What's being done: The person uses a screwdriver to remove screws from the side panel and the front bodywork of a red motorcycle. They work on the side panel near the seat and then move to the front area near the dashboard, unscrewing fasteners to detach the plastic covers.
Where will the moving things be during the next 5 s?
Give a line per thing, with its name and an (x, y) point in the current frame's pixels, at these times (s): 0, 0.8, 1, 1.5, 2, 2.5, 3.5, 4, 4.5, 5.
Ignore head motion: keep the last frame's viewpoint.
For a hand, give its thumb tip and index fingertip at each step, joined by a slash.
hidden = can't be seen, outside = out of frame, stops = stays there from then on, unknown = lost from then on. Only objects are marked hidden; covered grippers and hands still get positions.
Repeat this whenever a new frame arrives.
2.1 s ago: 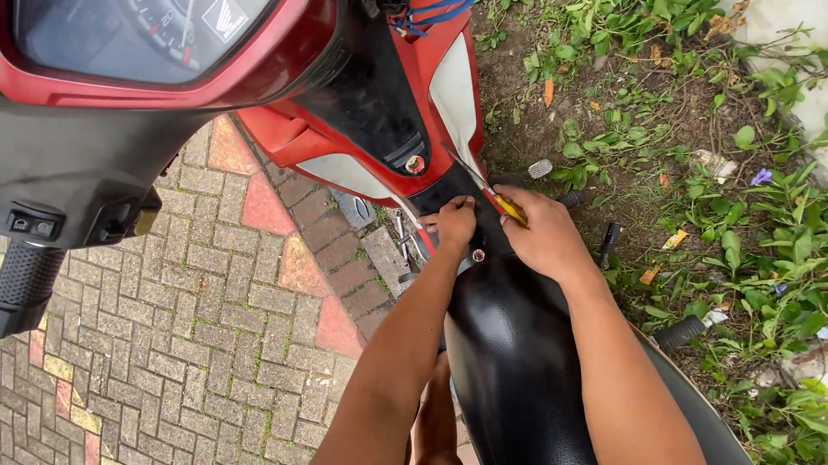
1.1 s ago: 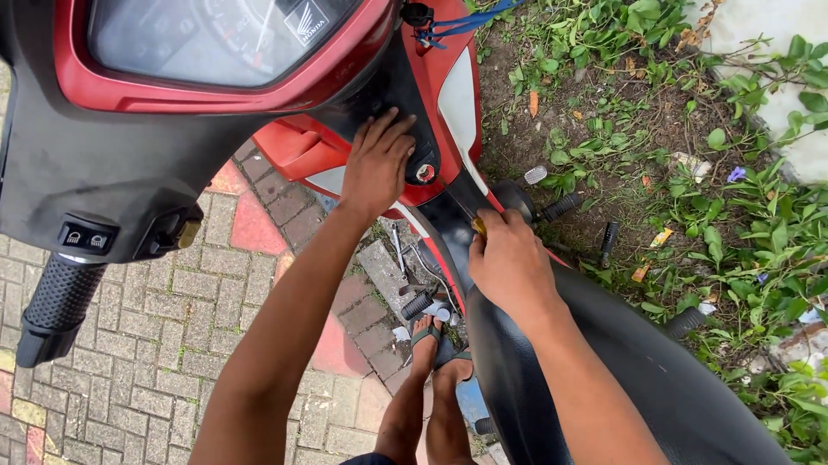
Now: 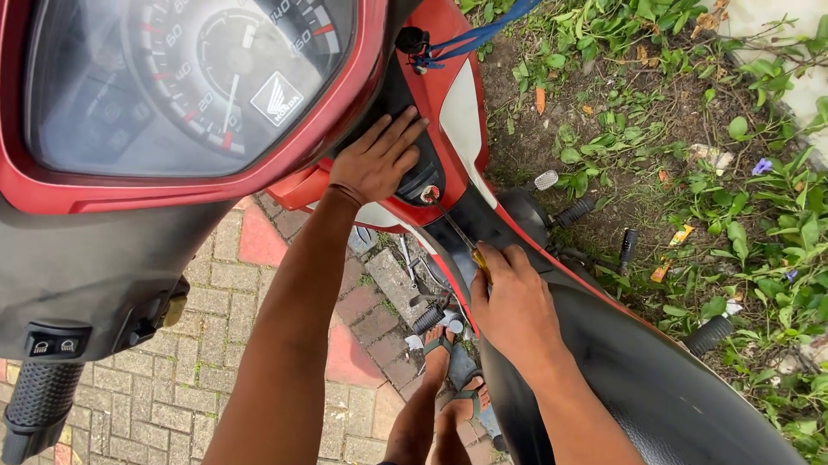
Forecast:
yellow-handled screwdriver: (474, 251) (472, 251) (482, 244) (465, 242) (480, 233) (476, 239) (471, 236) (470, 246) (472, 249) (478, 224)
right hand: (483, 271)/(479, 245) (465, 268)/(480, 234) (484, 252)/(489, 258) (490, 275)/(481, 244) (488, 231)/(482, 231) (480, 257)/(512, 273) (483, 217)/(496, 225) (553, 279)/(506, 277) (535, 262)/(507, 276) (535, 213)/(521, 231)

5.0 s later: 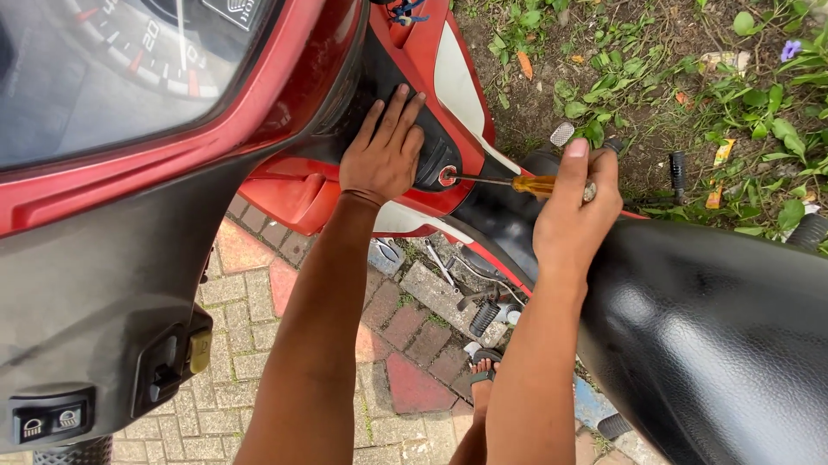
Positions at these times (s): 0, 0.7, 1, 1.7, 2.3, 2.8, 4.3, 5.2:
yellow-handled screwdriver: (520, 183) (515, 220) (535, 198) (505, 205) (513, 200) (524, 199) (509, 198) (526, 200)
silver screw with red washer: (448, 176) (454, 179) (454, 178) (453, 178) (454, 178) (457, 179) (462, 183) (462, 184)
right hand: (585, 144)/(572, 175) (533, 247)/(535, 229) (558, 221)/(556, 197) (519, 229)/(518, 216) (544, 219)/(531, 210) (549, 179)/(570, 228) (538, 215)/(520, 206) (532, 224)/(521, 187)

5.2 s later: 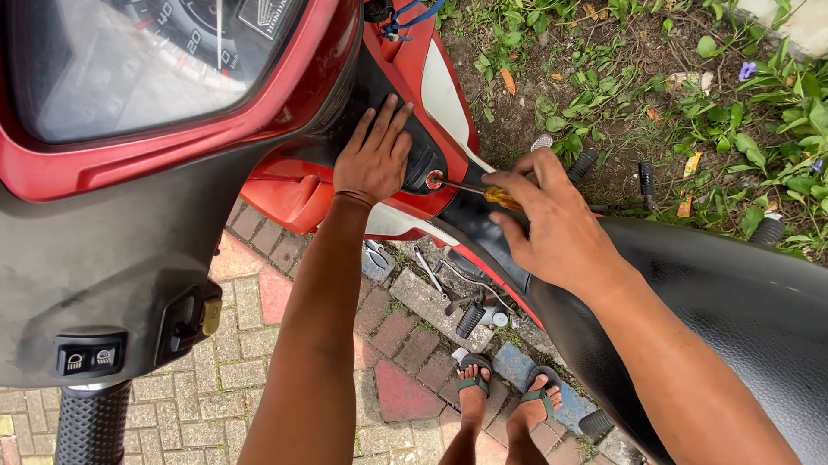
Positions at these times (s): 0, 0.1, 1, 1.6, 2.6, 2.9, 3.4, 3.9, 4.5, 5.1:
right hand: (496, 215)/(486, 182) (492, 202)/(511, 164) (505, 190)/(497, 176) (516, 193)/(520, 182) (503, 207)/(490, 193) (504, 192)/(510, 178) (509, 204)/(497, 191) (512, 199)/(492, 181) (508, 200)/(497, 171) (509, 205)/(494, 184)

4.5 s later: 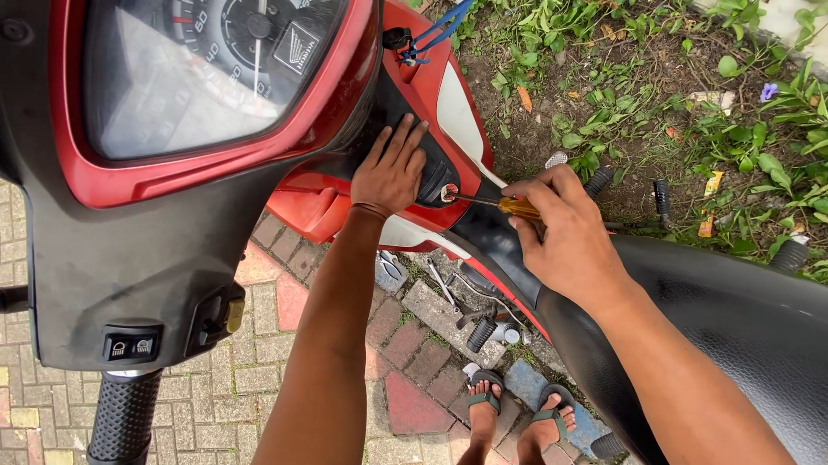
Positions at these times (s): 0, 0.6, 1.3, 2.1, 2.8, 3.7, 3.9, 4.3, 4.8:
yellow-handled screwdriver: (502, 205) (505, 206) (509, 205) (509, 205) (513, 211) (567, 189) (570, 190) (557, 200) (551, 208)
silver screw with red washer: (449, 194) (455, 193) (459, 192) (457, 192) (450, 193) (446, 219) (449, 233) (439, 256) (460, 257)
left hand: (425, 161)/(419, 154) (426, 161)/(418, 154) (425, 161)/(418, 153) (425, 160)/(418, 152) (433, 167)/(423, 173) (443, 222)/(426, 233) (447, 237)/(432, 249) (433, 258)/(423, 268) (459, 257)/(445, 271)
right hand: (518, 216)/(507, 188) (518, 221)/(504, 200) (507, 222)/(518, 189) (517, 213)/(517, 192) (525, 229)/(529, 207) (582, 202)/(588, 192) (584, 200)/(590, 189) (571, 209)/(577, 198) (567, 216)/(571, 205)

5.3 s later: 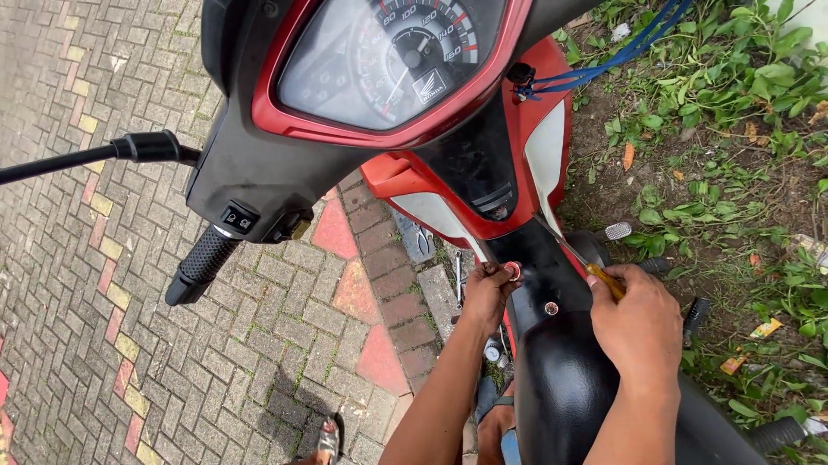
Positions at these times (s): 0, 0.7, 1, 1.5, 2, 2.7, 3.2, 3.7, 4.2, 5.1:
yellow-handled screwdriver: (590, 267) (598, 264) (599, 272) (594, 278) (622, 275) (619, 276) (612, 277) (601, 276) (598, 274) (619, 274)
silver screw with red washer: (511, 270) (522, 274) (521, 300) (526, 296) (567, 278) (568, 276) (564, 277) (562, 278) (563, 277) (483, 263)
left hand: (511, 271)/(495, 274) (524, 277)/(503, 276) (525, 303)/(507, 299) (524, 296)/(516, 296) (557, 280)/(562, 282) (556, 286)/(562, 279) (558, 292)/(557, 281) (562, 295)/(557, 279) (560, 292)/(558, 279) (480, 264)/(475, 264)
right hand: (596, 279)/(608, 275) (604, 275)/(613, 274) (603, 281)/(612, 280) (601, 289)/(609, 283) (627, 287)/(638, 287) (625, 284)/(636, 283) (615, 283)/(628, 281) (603, 284)/(617, 280) (602, 281)/(617, 279) (618, 279)/(632, 272)

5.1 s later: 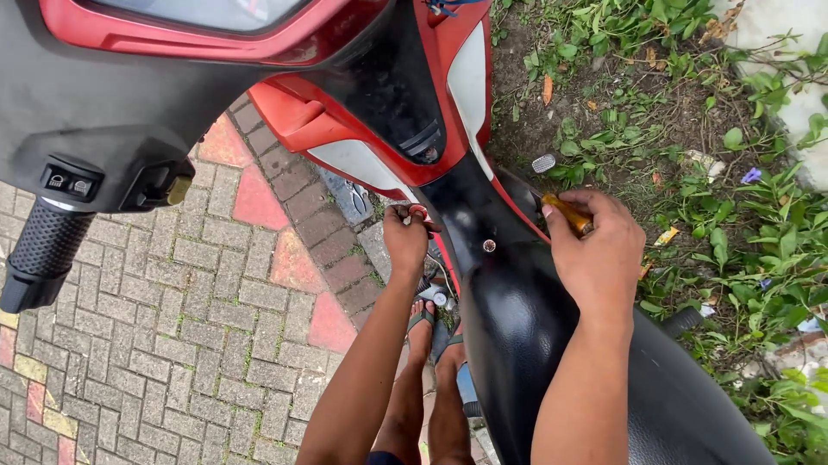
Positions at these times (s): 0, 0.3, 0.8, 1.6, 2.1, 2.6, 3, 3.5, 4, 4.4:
yellow-handled screwdriver: (551, 201) (539, 203) (524, 198) (494, 219) (494, 219) (481, 210) (471, 199) (462, 191) (465, 205) (466, 202)
silver screw with red washer: (418, 212) (418, 224) (419, 227) (416, 254) (422, 251) (417, 249) (419, 252) (413, 252) (418, 257) (427, 259)
left hand: (416, 213)/(410, 214) (418, 225)/(409, 226) (419, 228)/(405, 235) (416, 255)/(406, 259) (422, 254)/(411, 257) (416, 254)/(405, 257) (418, 254)/(407, 257) (414, 253)/(401, 257) (418, 258)/(405, 262) (426, 262)/(414, 265)
right hand: (550, 207)/(563, 198) (538, 205)/(553, 196) (524, 200)/(537, 193) (485, 207)/(501, 213) (482, 207)/(502, 212) (475, 211)/(485, 197) (460, 198)/(480, 191) (446, 190)/(452, 189) (444, 167)/(463, 168) (445, 180)/(472, 175)

